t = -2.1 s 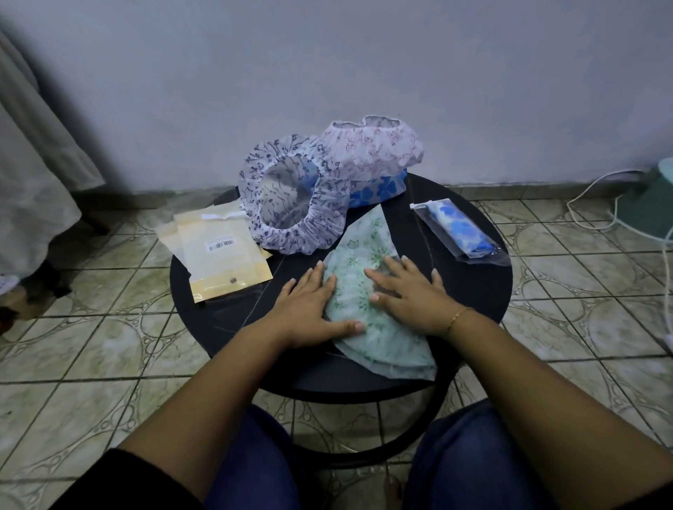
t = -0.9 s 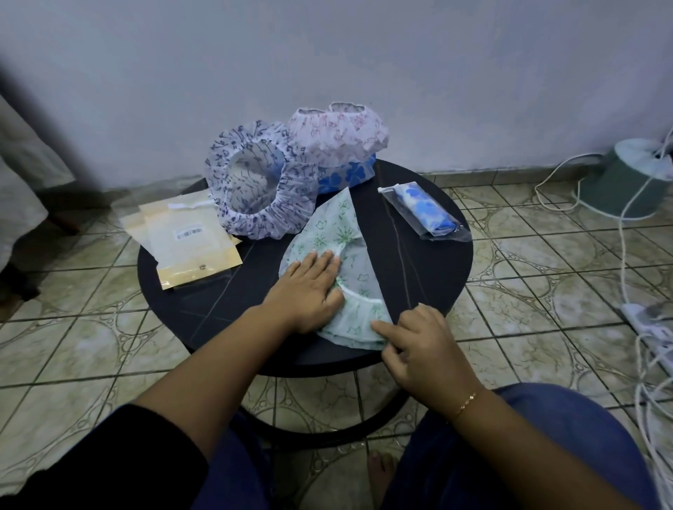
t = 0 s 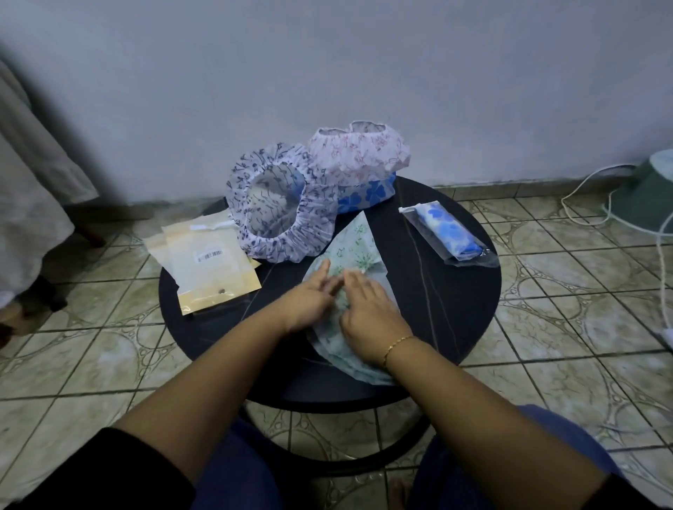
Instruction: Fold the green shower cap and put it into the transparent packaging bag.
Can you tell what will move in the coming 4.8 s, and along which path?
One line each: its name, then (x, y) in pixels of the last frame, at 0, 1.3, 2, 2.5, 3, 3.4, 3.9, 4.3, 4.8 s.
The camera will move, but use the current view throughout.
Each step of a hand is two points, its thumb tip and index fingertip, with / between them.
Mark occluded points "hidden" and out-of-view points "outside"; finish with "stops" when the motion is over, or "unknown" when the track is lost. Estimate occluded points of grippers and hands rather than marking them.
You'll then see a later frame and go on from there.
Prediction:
green floral shower cap: (353, 294) (351, 306) (345, 312) (353, 306) (354, 303) (366, 301) (371, 300) (369, 291) (369, 299)
left hand: (337, 302)/(333, 260) (379, 231)/(364, 237) (367, 221)/(369, 218) (371, 237)/(381, 203) (382, 246)/(386, 233) (375, 235)/(379, 225) (367, 287)/(365, 258) (393, 330)/(382, 327) (400, 388)/(383, 353)
right hand: (345, 308)/(343, 267) (323, 305)/(327, 269) (344, 273)/(346, 251) (329, 302)/(352, 258) (333, 296)/(350, 261) (359, 310)/(367, 273) (369, 323)/(377, 273) (393, 405)/(384, 340) (417, 363)/(411, 358)

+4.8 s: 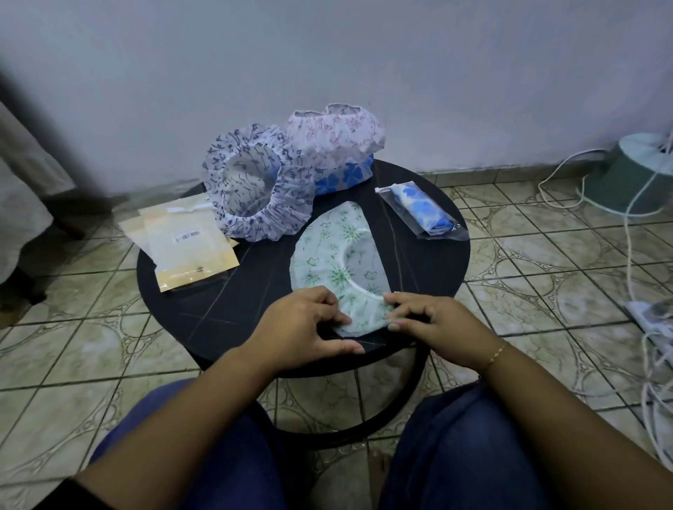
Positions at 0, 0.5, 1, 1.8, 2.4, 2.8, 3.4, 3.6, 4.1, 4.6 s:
left hand: (368, 346)/(356, 321) (364, 323)/(354, 320) (357, 298)/(334, 322) (358, 292)/(342, 297) (352, 298)/(347, 260) (340, 292)/(340, 300) (335, 278)/(340, 268) (334, 280)/(336, 283) (337, 283)/(339, 283) (333, 283)/(333, 256)
right hand: (388, 328)/(382, 324) (383, 303)/(384, 313) (379, 293)/(383, 299) (378, 325)/(372, 318) (384, 306)/(368, 299) (380, 284)/(372, 284) (374, 272)/(364, 269) (376, 273)/(372, 267) (380, 289)/(373, 278) (335, 312)/(339, 275)

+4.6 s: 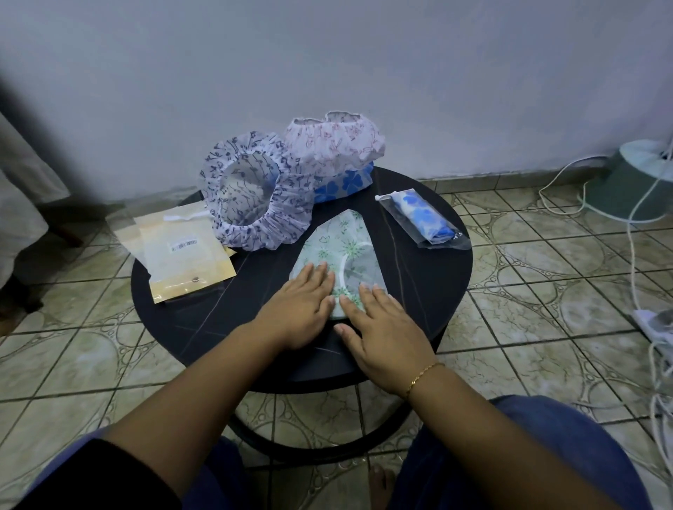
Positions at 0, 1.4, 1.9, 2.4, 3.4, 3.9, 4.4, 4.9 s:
green floral shower cap: (341, 267) (332, 266) (333, 266) (341, 264) (342, 258) (336, 254) (339, 255) (334, 263)
left hand: (332, 293)/(332, 265) (325, 301)/(314, 298) (313, 283)/(317, 282) (332, 262)/(336, 255) (348, 271)/(348, 252) (339, 271)/(335, 268) (335, 260)/(337, 251) (333, 254)/(349, 247)
right hand: (334, 325)/(338, 285) (353, 288)/(344, 285) (364, 278)/(354, 274) (347, 309)/(338, 298) (348, 278)/(335, 278) (348, 260)/(338, 257) (365, 274)/(353, 257) (339, 280)/(334, 273)

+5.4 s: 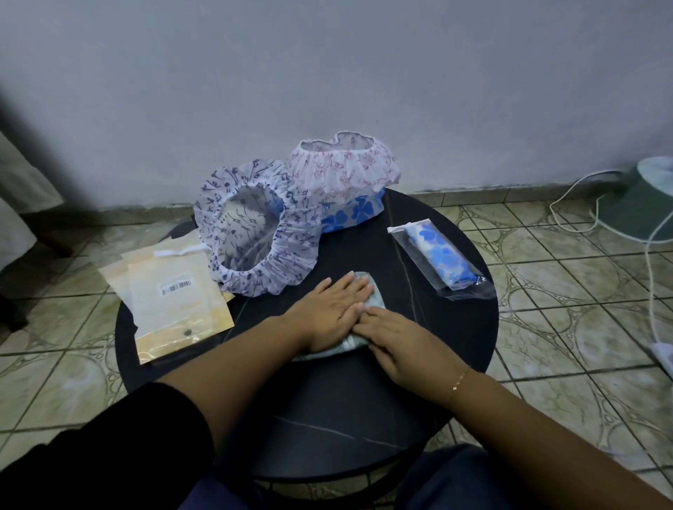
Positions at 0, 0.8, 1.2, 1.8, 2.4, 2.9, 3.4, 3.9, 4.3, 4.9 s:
green floral shower cap: (352, 321) (354, 306) (353, 300) (349, 298) (355, 303) (360, 305) (359, 295) (361, 292) (357, 300) (353, 306)
left hand: (361, 303)/(372, 282) (370, 335)/(340, 321) (350, 320)/(338, 317) (338, 293)/(329, 297) (339, 314)/(342, 308) (360, 319)/(350, 306) (349, 278)/(343, 286) (358, 303)/(363, 270) (357, 306)/(358, 270) (347, 303)/(347, 282)
right hand: (371, 344)/(353, 329) (378, 337)/(355, 316) (374, 326)/(361, 313) (364, 289)/(370, 294) (366, 294)/(384, 285) (367, 323)/(362, 295) (370, 279)/(380, 289) (363, 278)/(374, 254) (357, 304)/(361, 273) (361, 299)/(357, 285)

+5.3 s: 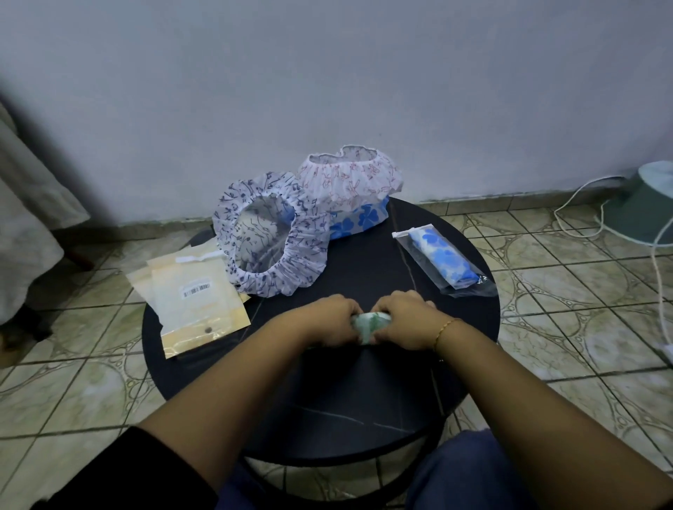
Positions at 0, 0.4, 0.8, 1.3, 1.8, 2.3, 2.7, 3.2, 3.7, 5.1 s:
green floral shower cap: (367, 326) (355, 334) (308, 339) (271, 329) (284, 325) (330, 334) (346, 331) (368, 316) (405, 309) (453, 374)
transparent packaging bag: (203, 289) (203, 289) (203, 289) (202, 291) (211, 325) (272, 342) (273, 321) (300, 330) (327, 339) (349, 324)
left hand: (365, 338)/(364, 323) (357, 341)/(356, 325) (309, 342)/(301, 301) (216, 335)/(201, 302) (246, 368)/(225, 363) (297, 401)/(307, 353) (276, 365)/(303, 331) (313, 332)/(309, 339) (388, 350)/(384, 346) (384, 386)/(370, 390)
right hand: (366, 335)/(365, 315) (353, 351)/(359, 323) (309, 353)/(303, 338) (286, 329)/(280, 335) (301, 328)/(292, 324) (352, 337)/(343, 342) (363, 333)/(357, 339) (383, 326)/(376, 325) (418, 320)/(407, 318) (474, 360)/(461, 357)

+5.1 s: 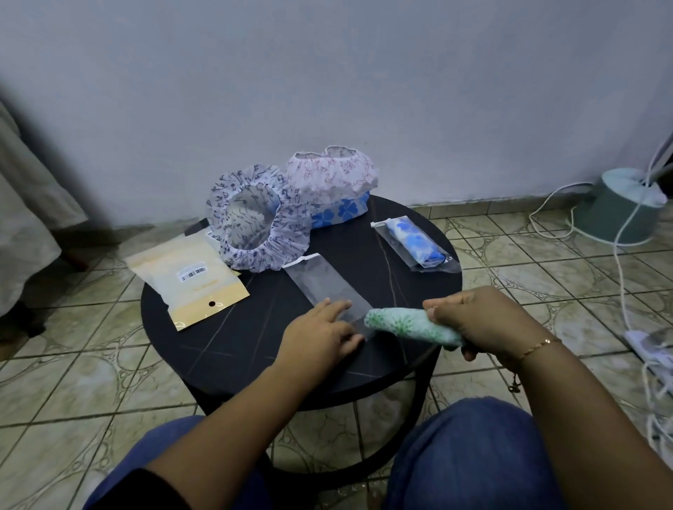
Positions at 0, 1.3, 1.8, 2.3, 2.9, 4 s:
green floral shower cap: (413, 325) (363, 318) (355, 309) (349, 294) (348, 279) (372, 238)
transparent packaging bag: (329, 297) (336, 295) (343, 291) (343, 292) (347, 289) (373, 242)
left hand: (358, 344)/(346, 350) (356, 334)/(353, 308) (360, 336)/(358, 308) (362, 339)/(359, 313) (364, 341)/(371, 296) (390, 264)/(384, 243)
right hand: (430, 311)/(420, 311) (385, 317)/(374, 319) (378, 322)/(381, 317) (368, 328)/(367, 317) (372, 311)/(374, 310) (413, 251)/(414, 245)

